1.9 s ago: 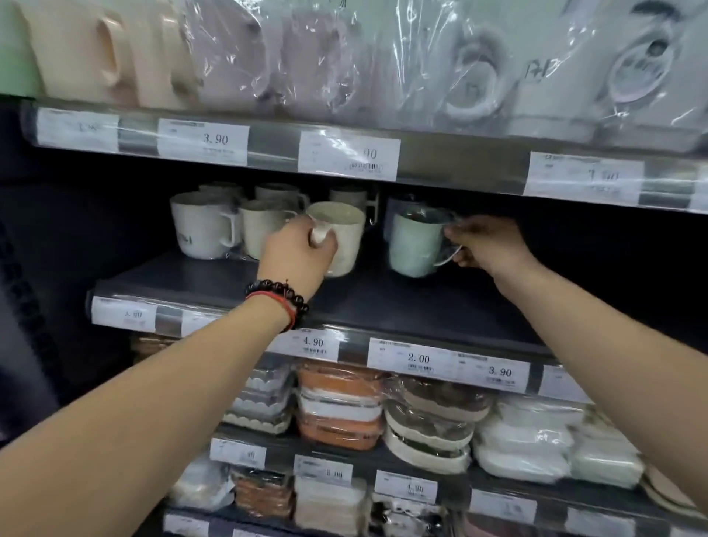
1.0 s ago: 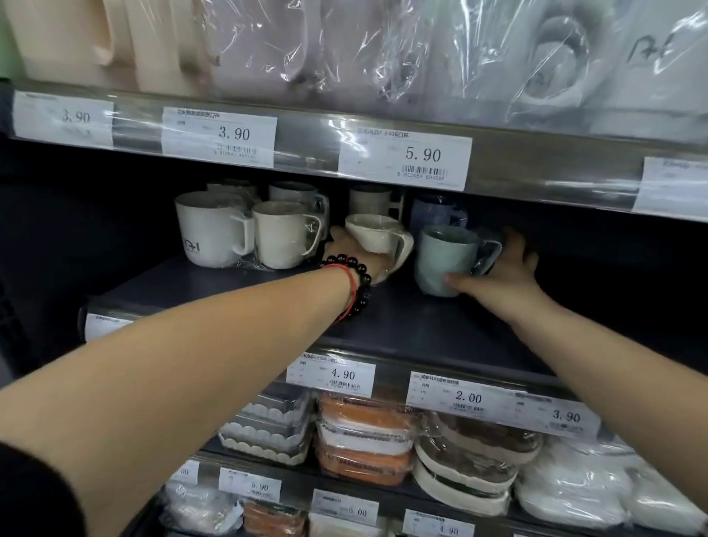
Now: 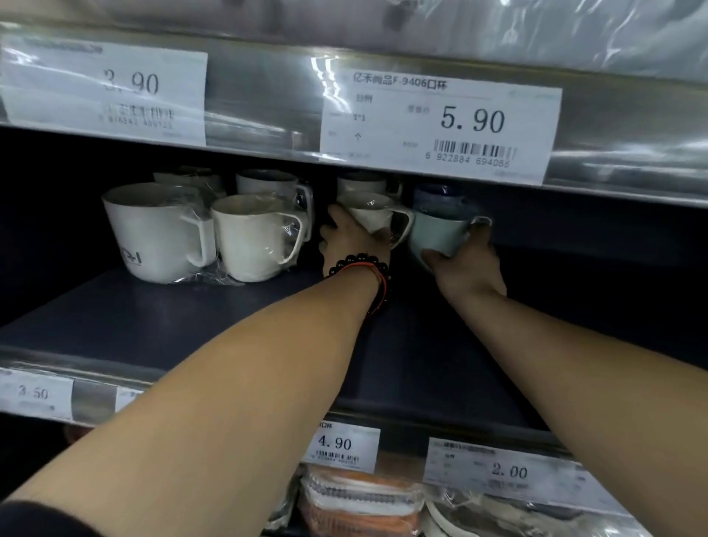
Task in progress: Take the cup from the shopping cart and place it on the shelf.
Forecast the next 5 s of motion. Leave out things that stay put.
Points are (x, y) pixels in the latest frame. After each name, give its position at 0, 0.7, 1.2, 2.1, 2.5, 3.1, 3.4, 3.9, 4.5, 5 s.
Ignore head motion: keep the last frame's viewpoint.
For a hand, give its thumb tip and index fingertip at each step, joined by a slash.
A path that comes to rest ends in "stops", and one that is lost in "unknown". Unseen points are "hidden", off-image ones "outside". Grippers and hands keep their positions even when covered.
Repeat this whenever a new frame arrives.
left hand: (387, 225)/(331, 209) (409, 243)/(346, 206) (350, 304)/(337, 276) unknown
right hand: (426, 249)/(479, 219) (427, 252)/(466, 226) (420, 313)/(413, 286) unknown

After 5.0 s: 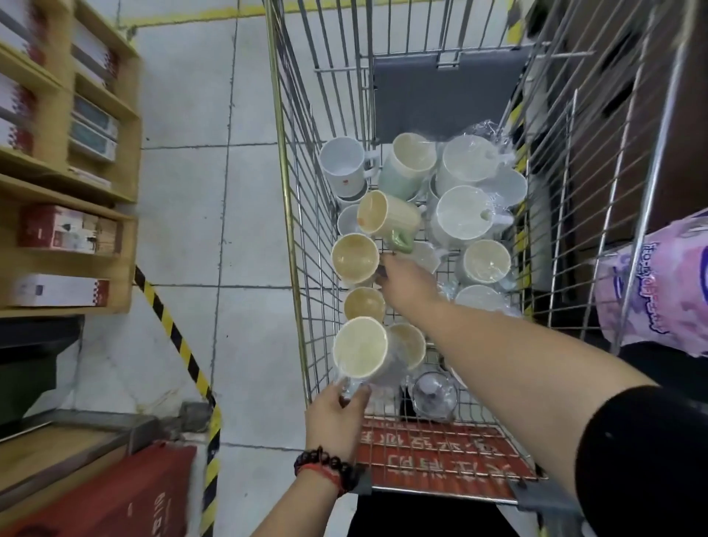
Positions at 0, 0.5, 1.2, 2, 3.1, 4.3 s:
light blue mug with cream rim: (364, 352) (398, 304) hidden hidden hidden hidden
ribbed cream mug with purple handle: (355, 259) (515, 233) hidden hidden hidden hidden
left hand: (365, 380)/(357, 373) (397, 343)/(383, 332) unknown
right hand: (380, 273)/(381, 270) (525, 283)/(523, 268) unknown

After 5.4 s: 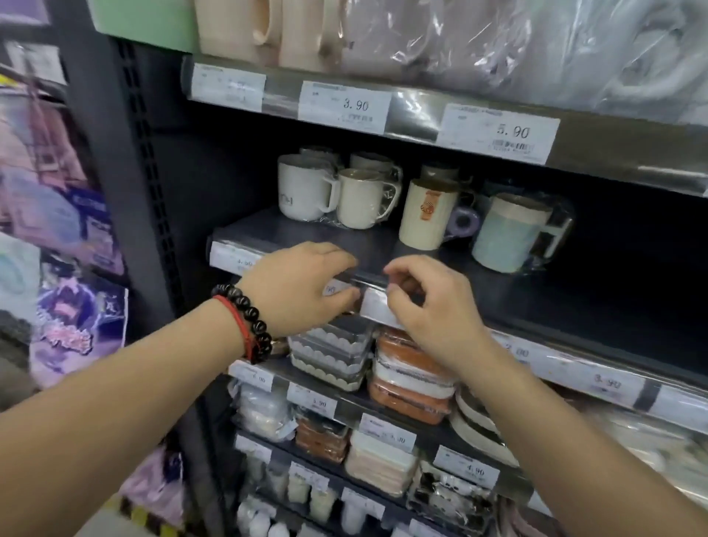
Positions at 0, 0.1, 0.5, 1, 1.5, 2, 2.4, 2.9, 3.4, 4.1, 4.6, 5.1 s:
white mug with black logo: hidden hidden outside outside outside outside outside outside outside outside outside (31, 330)
white mug with black logo: hidden hidden hidden outside outside outside outside outside outside outside outside (152, 342)
left hand: (361, 284)/(360, 258) (316, 301)/(312, 284) (44, 523)/(33, 509) outside outside outside outside outside outside outside outside outside
right hand: (390, 287)/(383, 273) (338, 308)/(328, 294) (151, 469)/(140, 459) outside outside outside outside outside outside outside outside (191, 355)/(184, 354)

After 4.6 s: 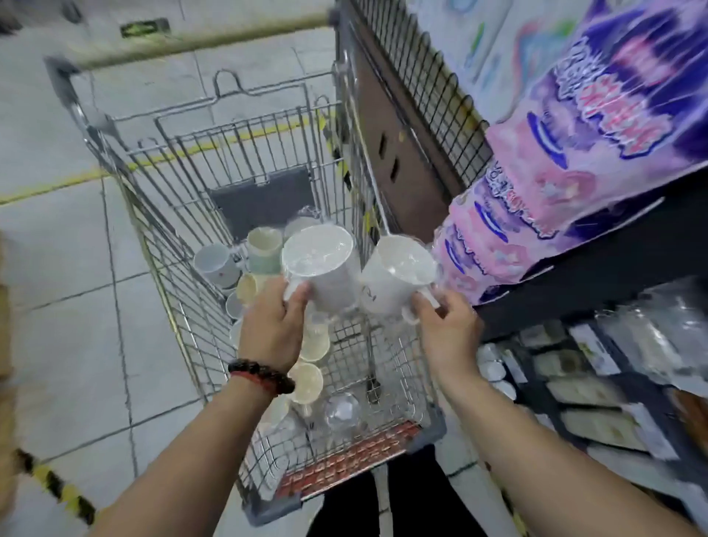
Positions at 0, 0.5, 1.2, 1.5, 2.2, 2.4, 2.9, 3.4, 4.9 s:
white mug with black logo: (323, 266) outside hidden hidden hidden hidden hidden hidden hidden
white mug with black logo: (397, 277) outside hidden hidden hidden hidden hidden hidden hidden
left hand: (301, 280)/(298, 290) outside unknown

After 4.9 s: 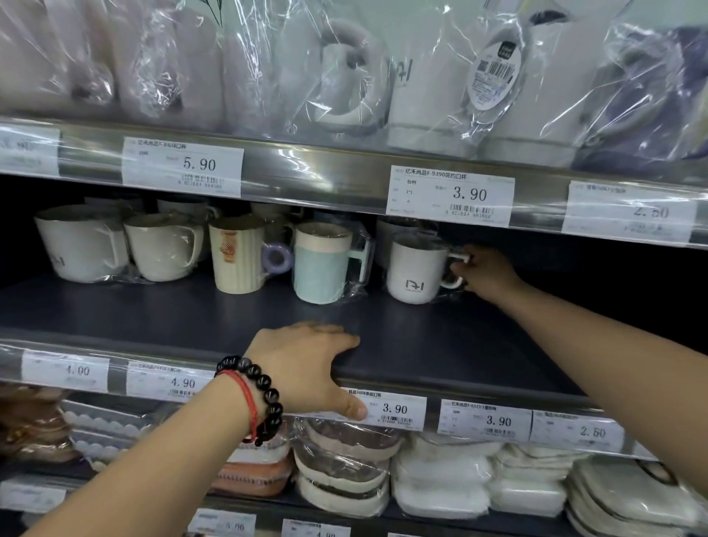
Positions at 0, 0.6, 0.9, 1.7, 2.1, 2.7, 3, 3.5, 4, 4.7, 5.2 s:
white mug with black logo: (418, 268) (405, 258) (405, 258) hidden hidden hidden hidden hidden hidden hidden hidden
left hand: (372, 410)/(364, 326) (372, 409)/(365, 328) (373, 398)/(361, 329) outside unknown
right hand: (452, 268)/(454, 266) (436, 253)/(436, 249) (433, 265)/(433, 254) outside outside outside outside outside outside outside outside

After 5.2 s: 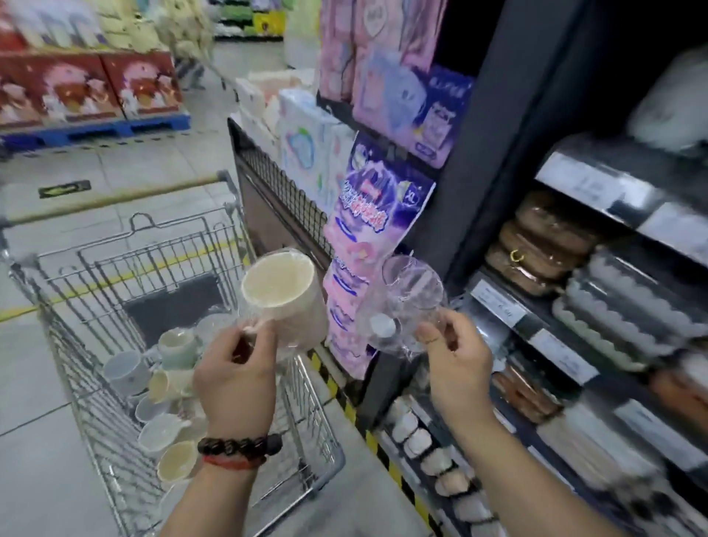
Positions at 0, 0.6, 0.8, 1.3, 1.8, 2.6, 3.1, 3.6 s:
clear plastic mug: (403, 304) outside outside outside outside outside stops
pale pink mug with cream rim: (284, 300) outside outside outside hidden hidden hidden hidden
left hand: (269, 322)/(269, 349) outside outside outside unknown
right hand: (420, 323)/(423, 321) outside unknown

